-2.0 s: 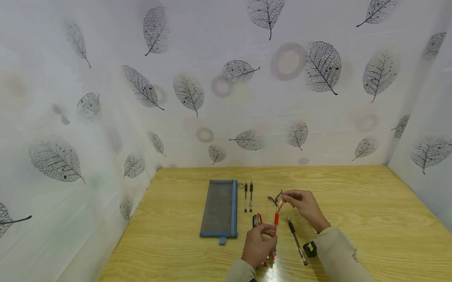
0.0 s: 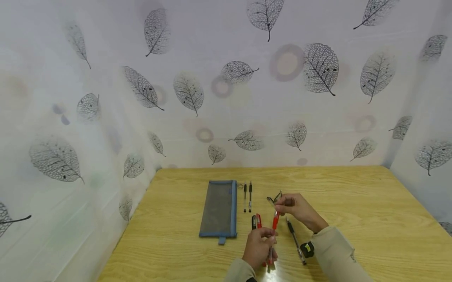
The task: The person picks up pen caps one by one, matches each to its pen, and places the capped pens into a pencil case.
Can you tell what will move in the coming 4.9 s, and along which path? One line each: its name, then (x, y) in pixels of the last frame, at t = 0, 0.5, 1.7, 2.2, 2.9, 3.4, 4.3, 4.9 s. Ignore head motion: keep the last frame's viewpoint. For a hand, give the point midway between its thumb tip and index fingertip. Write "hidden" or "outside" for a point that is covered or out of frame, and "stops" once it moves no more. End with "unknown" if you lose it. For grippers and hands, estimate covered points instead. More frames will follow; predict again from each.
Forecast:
left hand: (277, 238) (280, 240) (282, 239) (279, 239) (277, 239) (275, 238) (277, 231) (288, 233)
right hand: (275, 208) (279, 212) (275, 209) (273, 210) (272, 214) (273, 215) (274, 212) (288, 206)

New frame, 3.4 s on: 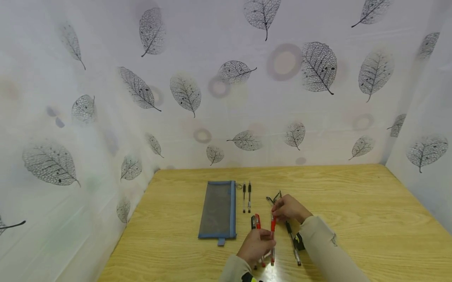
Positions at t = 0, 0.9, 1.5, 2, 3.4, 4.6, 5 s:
left hand: (275, 238) (276, 232) (288, 234) (292, 234) (296, 242) (299, 245) (299, 246)
right hand: (272, 215) (273, 212) (287, 206) (294, 205) (296, 206) stops

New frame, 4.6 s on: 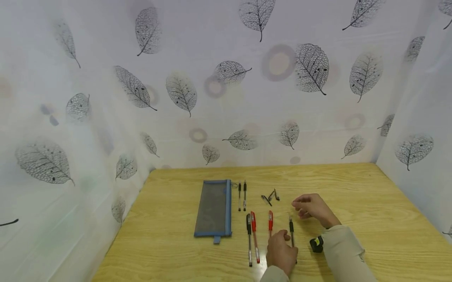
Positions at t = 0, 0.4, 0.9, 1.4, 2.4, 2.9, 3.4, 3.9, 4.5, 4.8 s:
black gel pen: (292, 237) (294, 238) (294, 238) (292, 237) (293, 235) (295, 236) (289, 231) (261, 227) (244, 229) (244, 230)
left hand: (293, 241) (293, 243) (295, 245) (295, 244) (296, 240) (299, 241) (292, 234) (263, 226) (246, 231) (246, 233)
right hand: (293, 204) (293, 204) (294, 205) (295, 204) (297, 204) (297, 204) (296, 204) (287, 200) (280, 199) (280, 200)

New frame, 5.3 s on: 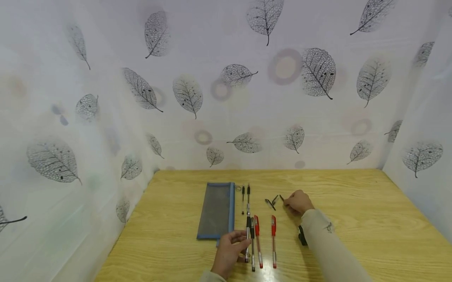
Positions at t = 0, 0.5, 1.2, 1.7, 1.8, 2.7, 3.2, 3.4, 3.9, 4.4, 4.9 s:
black gel pen: (248, 234) (248, 235) (254, 238) (255, 239) (255, 239) (256, 240) (255, 241) (256, 241) (261, 246) (265, 246) (265, 245)
black pen cap: (282, 199) (286, 196) (279, 199) (268, 206) (268, 209) (261, 214) (259, 220) (258, 220) (261, 223) (267, 223) (265, 223)
left hand: (250, 237) (251, 238) (256, 241) (258, 242) (258, 242) (259, 241) (257, 243) (258, 244) (264, 247) stops
right hand: (285, 206) (287, 204) (284, 199) (275, 201) (273, 201) (261, 205) (258, 212) (258, 212) (260, 215) (264, 215) (263, 217)

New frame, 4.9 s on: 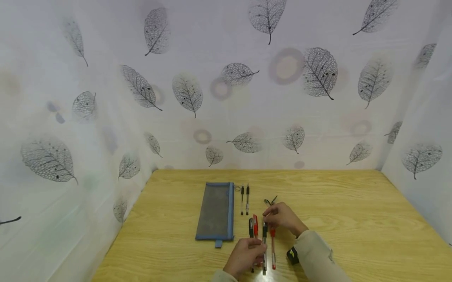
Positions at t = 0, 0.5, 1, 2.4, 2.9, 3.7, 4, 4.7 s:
left hand: (265, 245) (264, 243) (261, 237) (241, 205) (240, 206) (240, 204) (242, 203) (249, 208)
right hand: (263, 218) (263, 218) (264, 216) (279, 218) (280, 217) (282, 217) (281, 214) (278, 204)

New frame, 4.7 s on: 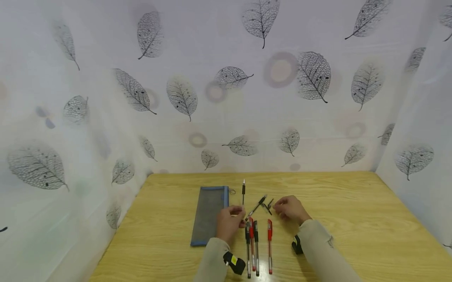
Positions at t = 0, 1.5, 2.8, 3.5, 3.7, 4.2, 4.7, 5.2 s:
black gel pen: (243, 199) (249, 215) (252, 224) (252, 225) (253, 224) (253, 225) (254, 228) (257, 230)
black pen cap: (270, 204) (274, 203) (268, 196) (265, 199) (263, 200) (261, 202) (259, 208) (263, 211)
left hand: (245, 212) (251, 228) (254, 237) (254, 239) (253, 240) (253, 241) (255, 242) (257, 247)
right hand: (274, 207) (276, 208) (273, 194) (267, 192) (264, 192) (261, 192) (259, 200) (262, 205)

